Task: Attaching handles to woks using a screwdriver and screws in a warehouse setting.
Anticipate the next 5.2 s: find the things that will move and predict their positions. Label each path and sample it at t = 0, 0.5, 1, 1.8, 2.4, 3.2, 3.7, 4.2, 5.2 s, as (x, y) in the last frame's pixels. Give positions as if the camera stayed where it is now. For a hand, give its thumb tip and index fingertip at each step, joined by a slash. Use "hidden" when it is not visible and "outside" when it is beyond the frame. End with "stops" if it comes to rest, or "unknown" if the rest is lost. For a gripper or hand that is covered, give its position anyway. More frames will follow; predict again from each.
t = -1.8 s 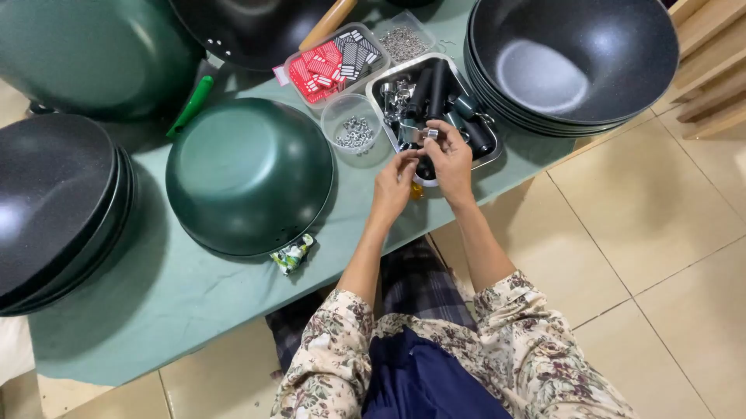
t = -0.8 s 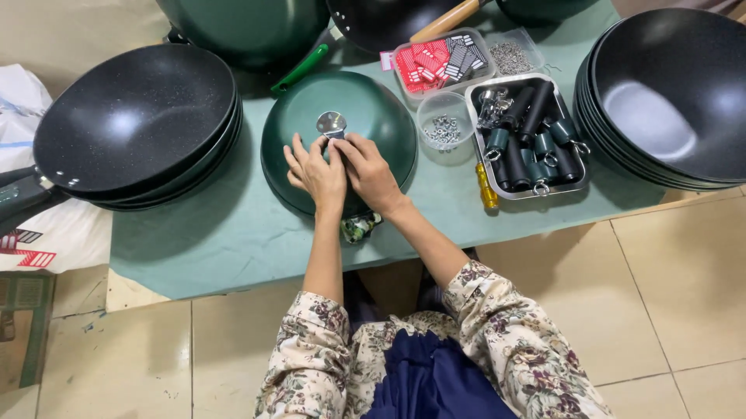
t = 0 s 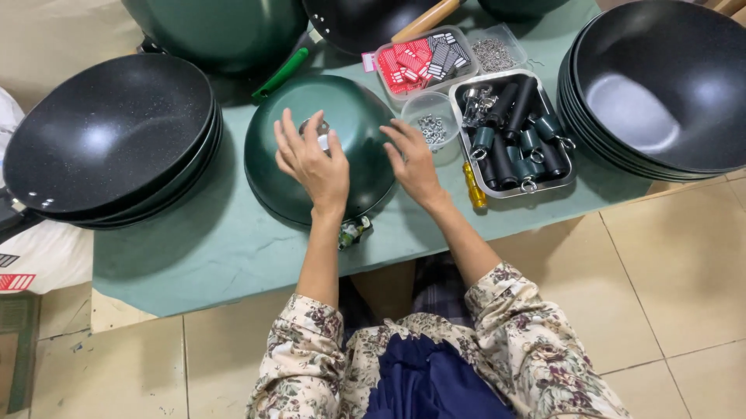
green wok without handle: (323, 149) (323, 149) (323, 149) (323, 149) (323, 149) (323, 149) (314, 152) (310, 148) (306, 161)
shiny metal handle bracket: (318, 135) (307, 139) (307, 139) (307, 139) (307, 139) (320, 139) (342, 161) (362, 204) (355, 229)
left hand: (332, 135)/(319, 115) (416, 125)/(418, 124) (404, 119)/(406, 121) (405, 119)/(406, 121) (397, 114)/(405, 96) (311, 229)/(304, 225) (322, 227)/(316, 222) (330, 219)/(308, 217) (332, 215)/(345, 223)
right hand: (387, 143)/(380, 126) (438, 125)/(426, 121) (418, 122)/(425, 119) (418, 119)/(421, 122) (407, 108)/(404, 102) (314, 168)/(320, 149) (335, 190)/(347, 179) (352, 232)/(361, 224) (348, 258)/(353, 246)

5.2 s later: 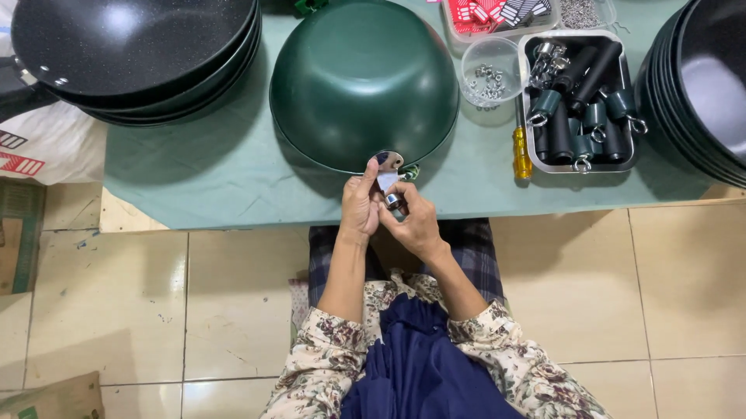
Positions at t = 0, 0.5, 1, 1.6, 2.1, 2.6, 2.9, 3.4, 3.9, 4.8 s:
green wok without handle: (364, 87) (372, 102) (374, 103) (373, 103) (374, 103) (374, 102) (374, 102) (376, 99) stops
shiny metal handle bracket: (389, 177) (395, 191) (396, 192) (398, 189) (399, 190) (399, 190) (396, 191) (396, 188) stops
left hand: (379, 155)/(391, 167) (384, 171)/(398, 178) (385, 174)/(400, 180) (390, 171)/(400, 175) (391, 172)/(400, 173) (394, 171)/(401, 179) (388, 179)/(393, 181) (387, 174)/(391, 175) stops
right hand: (381, 205)/(390, 194) (386, 224)/(397, 212) (385, 229)/(397, 215) (391, 224)/(396, 207) (391, 222)/(396, 206) (388, 226)/(394, 205) (432, 197)/(426, 182) (473, 176)/(473, 159) (465, 181)/(470, 154) (414, 183)/(416, 174)

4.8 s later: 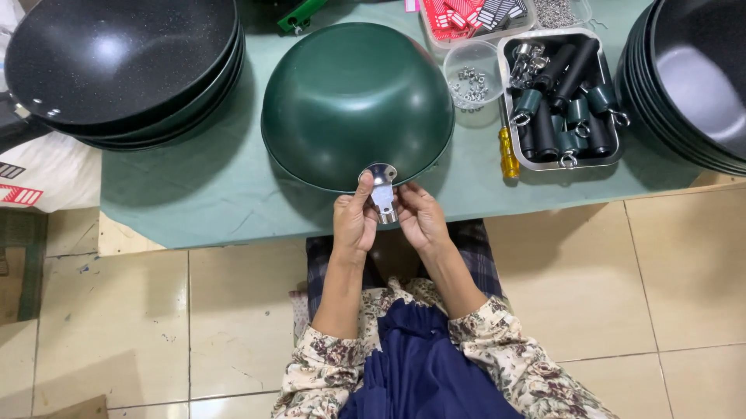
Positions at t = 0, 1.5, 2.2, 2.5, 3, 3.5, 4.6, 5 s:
left hand: (373, 178)/(380, 181) (368, 175)/(368, 167) (371, 177)/(372, 172) (371, 177)/(372, 173) (370, 175)/(372, 171) (371, 174)/(374, 176) stops
right hand: (402, 189)/(404, 179) (425, 164)/(416, 153) (449, 178)/(438, 167) (454, 179)/(443, 169) (457, 180)/(446, 170) (460, 178)/(449, 170) (471, 169)/(461, 164) (474, 165)/(463, 160)

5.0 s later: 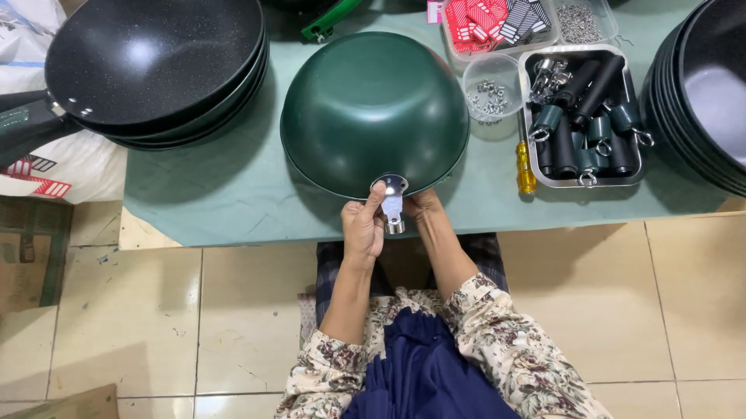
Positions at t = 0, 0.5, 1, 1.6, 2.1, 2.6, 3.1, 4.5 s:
right hand: (489, 183)/(479, 177) (414, 165)/(403, 160) (417, 171)/(408, 168) (440, 190)/(435, 178) (466, 197)/(473, 172) (439, 193)/(440, 184) (393, 181)/(388, 179) (403, 180)/(402, 171)

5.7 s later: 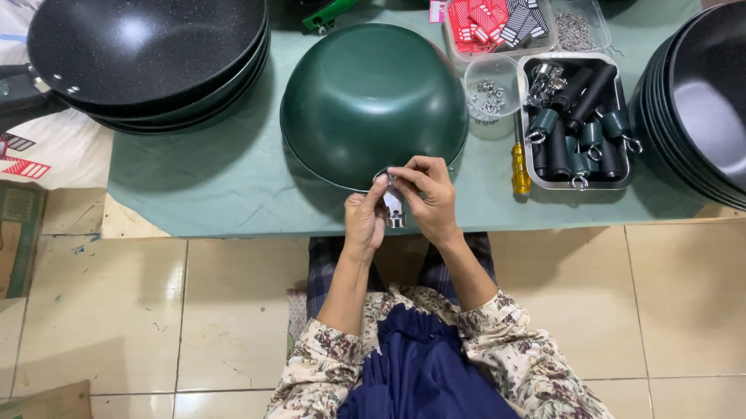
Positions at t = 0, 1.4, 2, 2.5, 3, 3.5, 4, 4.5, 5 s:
right hand: (396, 176)/(391, 167) (392, 177)/(396, 176) (394, 178)/(406, 184) (400, 175)/(394, 178) (392, 176)/(398, 174) (394, 174)/(390, 173) (397, 174)/(396, 173) (397, 181)/(390, 181) (394, 177)/(391, 175)

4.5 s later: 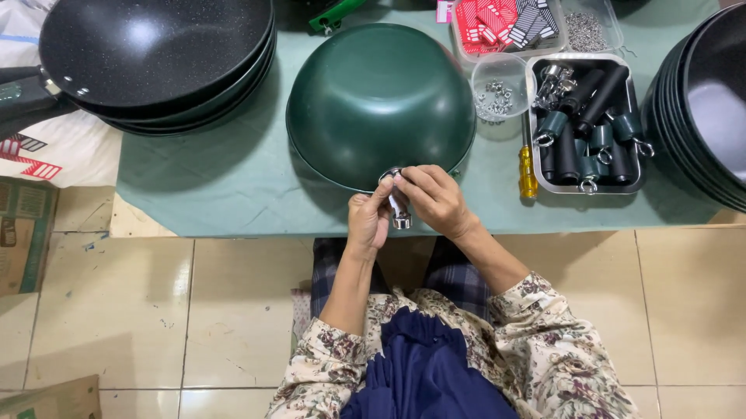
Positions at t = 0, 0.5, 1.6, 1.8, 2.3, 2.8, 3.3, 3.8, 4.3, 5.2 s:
right hand: (404, 181)/(396, 181) (400, 177)/(398, 175) (401, 173)/(399, 170) (402, 175)/(395, 176) (406, 174)/(404, 175) (397, 179)/(399, 169) (396, 180)/(398, 168) (397, 173)/(400, 173) (430, 166)/(416, 174) (406, 176)/(396, 175)

